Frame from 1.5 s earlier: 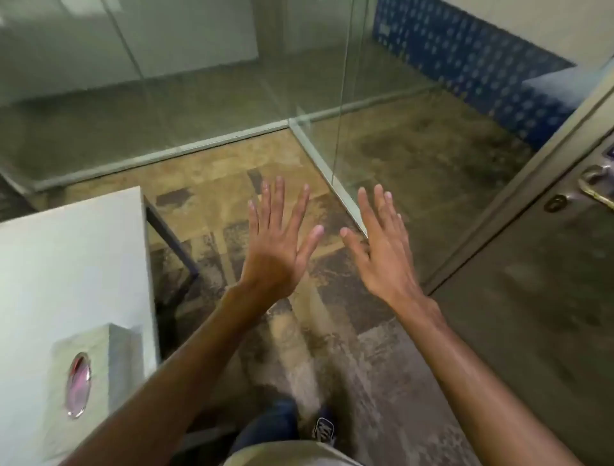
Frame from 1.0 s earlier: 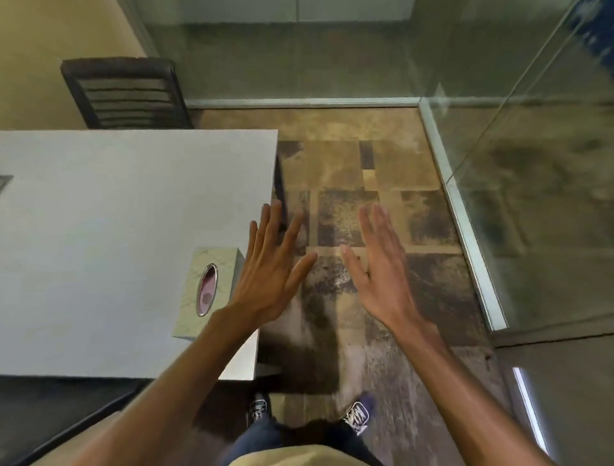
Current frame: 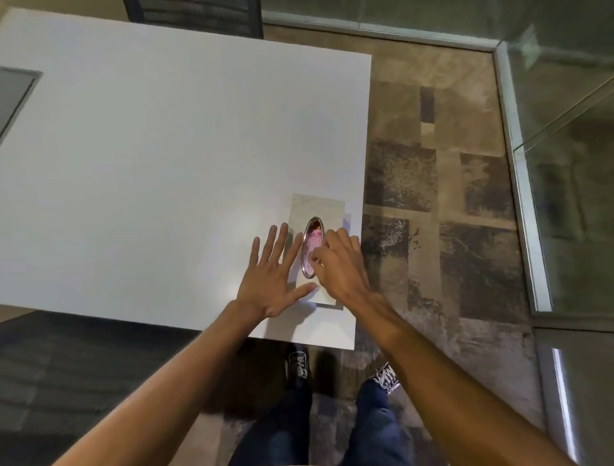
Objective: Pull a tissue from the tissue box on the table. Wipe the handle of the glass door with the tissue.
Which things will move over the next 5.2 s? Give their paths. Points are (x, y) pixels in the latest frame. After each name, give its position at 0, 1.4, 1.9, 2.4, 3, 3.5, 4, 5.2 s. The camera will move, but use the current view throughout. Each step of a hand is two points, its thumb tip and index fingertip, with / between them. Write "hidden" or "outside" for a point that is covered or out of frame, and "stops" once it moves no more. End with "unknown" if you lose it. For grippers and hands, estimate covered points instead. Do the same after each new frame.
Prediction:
white tissue: (313, 246) (313, 246) (311, 250) (318, 252) (480, 254) outside outside outside
left hand: (314, 281)/(298, 233) (311, 277)/(292, 229) (314, 279)/(296, 229) (320, 285)/(297, 227) (447, 291)/(429, 202) outside outside outside
right hand: (311, 257)/(311, 251) (317, 257)/(317, 258) (311, 270)/(312, 260) (333, 249)/(329, 245) (515, 262)/(557, 247) outside outside outside

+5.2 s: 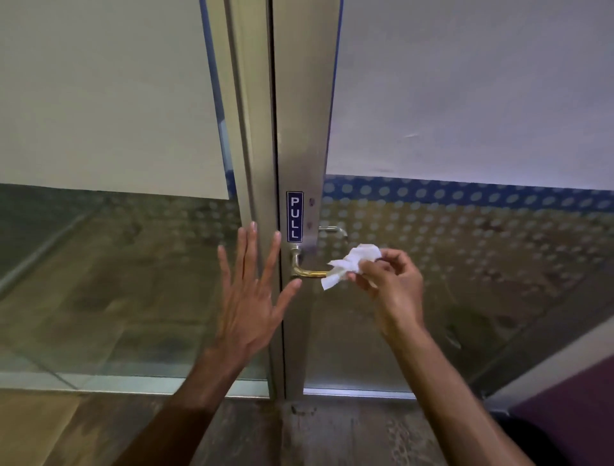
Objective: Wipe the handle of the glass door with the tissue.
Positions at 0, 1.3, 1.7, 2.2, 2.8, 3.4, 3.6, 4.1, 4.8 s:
white tissue: (351, 263) (311, 212) (313, 187) (313, 200) (311, 198) (312, 218) (313, 181) (310, 196) (311, 191)
left hand: (296, 277)/(274, 231) (292, 217)/(273, 181) (292, 214)/(271, 180) (292, 211)/(274, 180) (290, 211)/(272, 179) (290, 210)/(273, 178) (291, 210)/(274, 178) (290, 208)/(269, 175) (289, 206)/(268, 174)
right hand: (361, 265)/(371, 255) (316, 244)/(307, 217) (317, 226)/(307, 193) (316, 243)/(308, 203) (310, 247)/(305, 202) (313, 266)/(305, 221) (305, 235)/(305, 187) (309, 247)/(304, 200) (309, 239)/(303, 197)

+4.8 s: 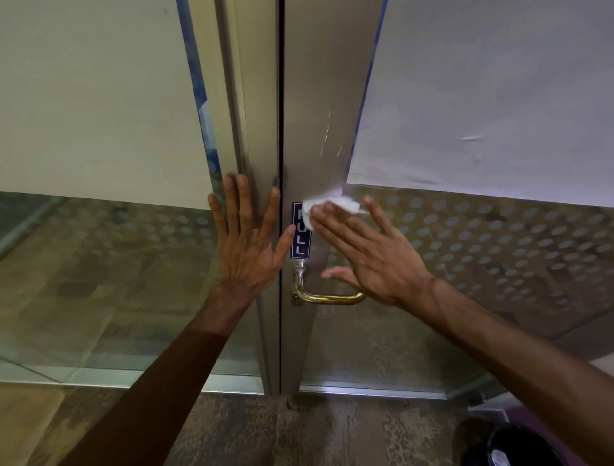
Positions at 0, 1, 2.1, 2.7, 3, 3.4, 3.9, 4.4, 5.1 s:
white tissue: (326, 207) (325, 224) (290, 285) (301, 286) (307, 287) (315, 289) (320, 298) (311, 280) (339, 285)
left hand: (295, 222)/(269, 185) (292, 228)/(271, 189) (282, 238)/(262, 200) (286, 241)/(267, 204) (285, 241)/(267, 204) (283, 240)/(265, 203) (281, 239)/(261, 201) (283, 240)/(264, 201) (286, 236)/(267, 199)
right hand: (320, 270)/(315, 213) (318, 279)/(315, 228) (306, 297)/(297, 291) (294, 289)/(289, 270) (296, 300)/(286, 296) (316, 307)/(307, 307) (338, 306)/(325, 300) (305, 304)/(296, 298) (345, 305)/(330, 302)

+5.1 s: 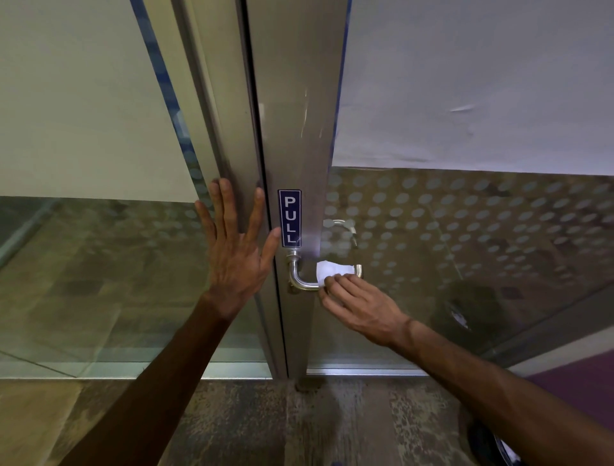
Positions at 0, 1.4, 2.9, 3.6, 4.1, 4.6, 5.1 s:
white tissue: (333, 271) (352, 281) (298, 268) (353, 265) (355, 272) (346, 277) (335, 276)
left hand: (275, 224)/(251, 186) (274, 221)/(247, 185) (271, 223)/(244, 188) (266, 218)/(235, 185) (265, 217)/(237, 185) (264, 222)/(236, 188) (267, 222)/(241, 188)
right hand: (339, 291)/(325, 288) (352, 282)/(356, 270) (306, 294)/(297, 275) (365, 284)/(347, 273) (354, 284)/(362, 261) (351, 274)/(349, 275) (328, 295)/(324, 282)

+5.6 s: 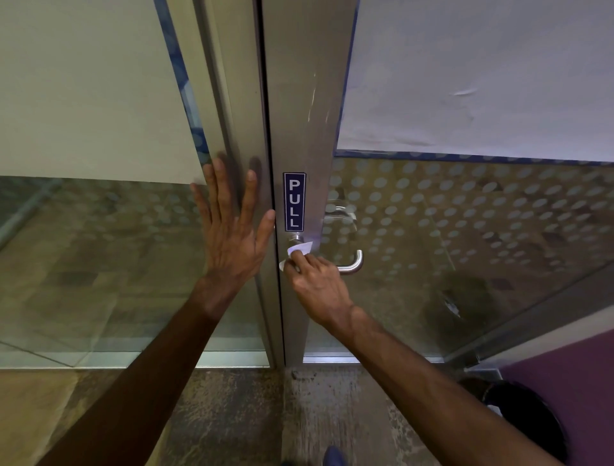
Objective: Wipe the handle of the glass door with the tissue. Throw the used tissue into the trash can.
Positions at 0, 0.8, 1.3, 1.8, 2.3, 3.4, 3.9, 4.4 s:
white tissue: (298, 251) (324, 284) (330, 304) (359, 312) (471, 342) (584, 437) (541, 434) (535, 430)
left hand: (270, 207)/(245, 169) (303, 247)/(315, 261) (326, 308)/(336, 316) (359, 315)/(368, 313) (438, 340)/(439, 319) (567, 416)/(552, 384) (534, 417)/(525, 391) (537, 413)/(531, 387)
right hand: (304, 281)/(295, 271) (332, 279)/(330, 270) (349, 302)/(349, 300) (371, 320)/(378, 302) (467, 346)/(472, 343) (582, 449)/(581, 448) (542, 443)/(540, 437) (564, 438)/(561, 428)

